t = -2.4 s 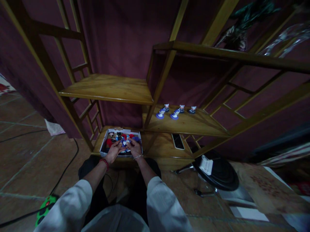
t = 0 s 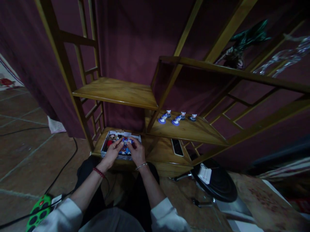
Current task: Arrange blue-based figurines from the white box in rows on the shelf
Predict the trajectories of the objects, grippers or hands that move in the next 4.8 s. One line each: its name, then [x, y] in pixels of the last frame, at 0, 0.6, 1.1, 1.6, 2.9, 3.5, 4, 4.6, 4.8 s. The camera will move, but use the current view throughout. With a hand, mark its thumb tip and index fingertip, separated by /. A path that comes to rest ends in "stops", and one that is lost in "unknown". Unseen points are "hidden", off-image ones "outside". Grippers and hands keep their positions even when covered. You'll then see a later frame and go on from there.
purple-and-white figurine with blue base: [126, 141] [126, 145] [128, 146] [129, 147] [126, 149] [126, 147] [127, 147] [130, 149] [133, 149]
left hand: [125, 143]/[125, 138] [123, 148]/[124, 139] [122, 151]/[123, 140] [123, 153]/[125, 140] [120, 150]/[124, 143] [120, 150]/[122, 142] [122, 152]/[123, 142] [124, 152]/[127, 144] [127, 153]/[128, 143]
right hand: [129, 143]/[128, 138] [128, 148]/[127, 141] [127, 149]/[128, 142] [128, 149]/[128, 144] [127, 150]/[122, 144] [127, 149]/[129, 141] [129, 150]/[130, 141] [131, 152]/[131, 144] [133, 151]/[134, 143]

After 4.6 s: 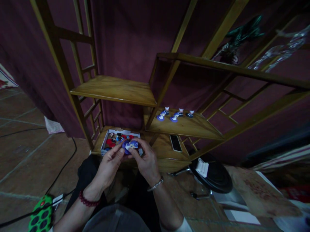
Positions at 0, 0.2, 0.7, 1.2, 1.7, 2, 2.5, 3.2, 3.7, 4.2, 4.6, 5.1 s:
purple-and-white figurine with blue base: [130, 146] [133, 145] [138, 148] [138, 147] [136, 143] [139, 142] [149, 141] [160, 142] [162, 145] [169, 148] [172, 151] [177, 146]
left hand: [125, 149]/[127, 141] [128, 150]/[128, 140] [133, 151]/[134, 143] [134, 150]/[135, 142] [134, 147]/[133, 141] [137, 146]/[136, 139] [147, 145]/[145, 139] [160, 146]/[157, 140] [165, 150]/[163, 144] [172, 153]/[170, 145] [176, 157]/[176, 150] [182, 152]/[178, 146]
right hand: [131, 148]/[132, 141] [134, 148]/[134, 140] [137, 150]/[137, 144] [138, 148]/[138, 140] [140, 148]/[140, 140] [141, 148]/[142, 140] [151, 148]/[151, 139] [161, 148]/[162, 141] [164, 150]/[164, 143] [169, 151]/[167, 148] [172, 154]/[170, 152] [177, 152]/[176, 145]

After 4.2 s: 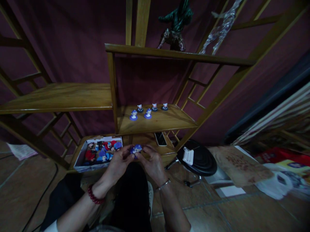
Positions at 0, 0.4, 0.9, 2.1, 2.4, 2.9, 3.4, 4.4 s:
purple-and-white figurine with blue base: [136, 150] [140, 152] [144, 146] [151, 143] [153, 141] [157, 141] [165, 131] [165, 115]
left hand: [138, 155]/[137, 146] [142, 158]/[143, 150] [145, 152]/[145, 145] [151, 150]/[151, 140] [154, 147]/[153, 138] [158, 147]/[154, 140] [165, 139]/[161, 130] [165, 127]/[169, 120]
right hand: [137, 152]/[136, 150] [140, 155]/[139, 153] [144, 152]/[144, 144] [150, 151]/[149, 142] [153, 149]/[152, 139] [157, 150]/[155, 140] [165, 139]/[163, 130] [164, 121]/[163, 116]

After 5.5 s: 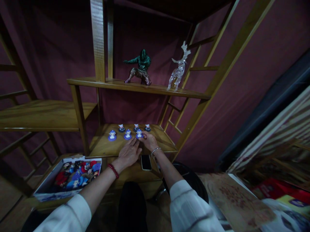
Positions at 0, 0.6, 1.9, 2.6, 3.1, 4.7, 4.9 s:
left hand: [141, 149]/[140, 142] [127, 144]/[128, 139] [128, 138]/[125, 133] [128, 138]/[123, 129] [128, 138]/[122, 129] unknown
right hand: [139, 138]/[139, 134] [139, 139]/[140, 136] [140, 138]/[140, 135] [139, 138]/[140, 136] [139, 138]/[140, 137] [148, 133]/[147, 129] [146, 134]/[145, 131]

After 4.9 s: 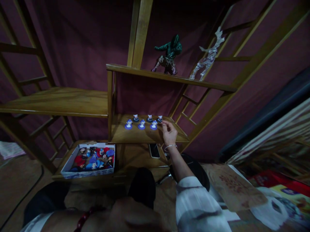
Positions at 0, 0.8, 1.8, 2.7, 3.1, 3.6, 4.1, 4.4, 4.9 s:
right hand: [165, 124]/[163, 122] [109, 157]/[106, 159] [96, 156]/[96, 149] [98, 152]/[97, 151] [99, 151]/[100, 152] [101, 151]/[102, 151] unknown

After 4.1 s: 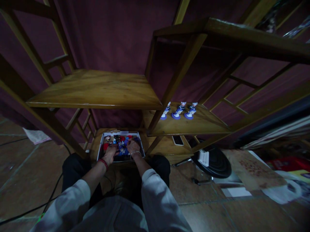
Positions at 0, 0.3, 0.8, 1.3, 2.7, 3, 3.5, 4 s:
left hand: [117, 148]/[118, 145] [117, 147]/[118, 144] [118, 148]/[119, 144] [113, 146]/[114, 144] [117, 154]/[120, 151] [120, 155]/[122, 154] [118, 149]/[118, 145] [115, 150]/[116, 148]

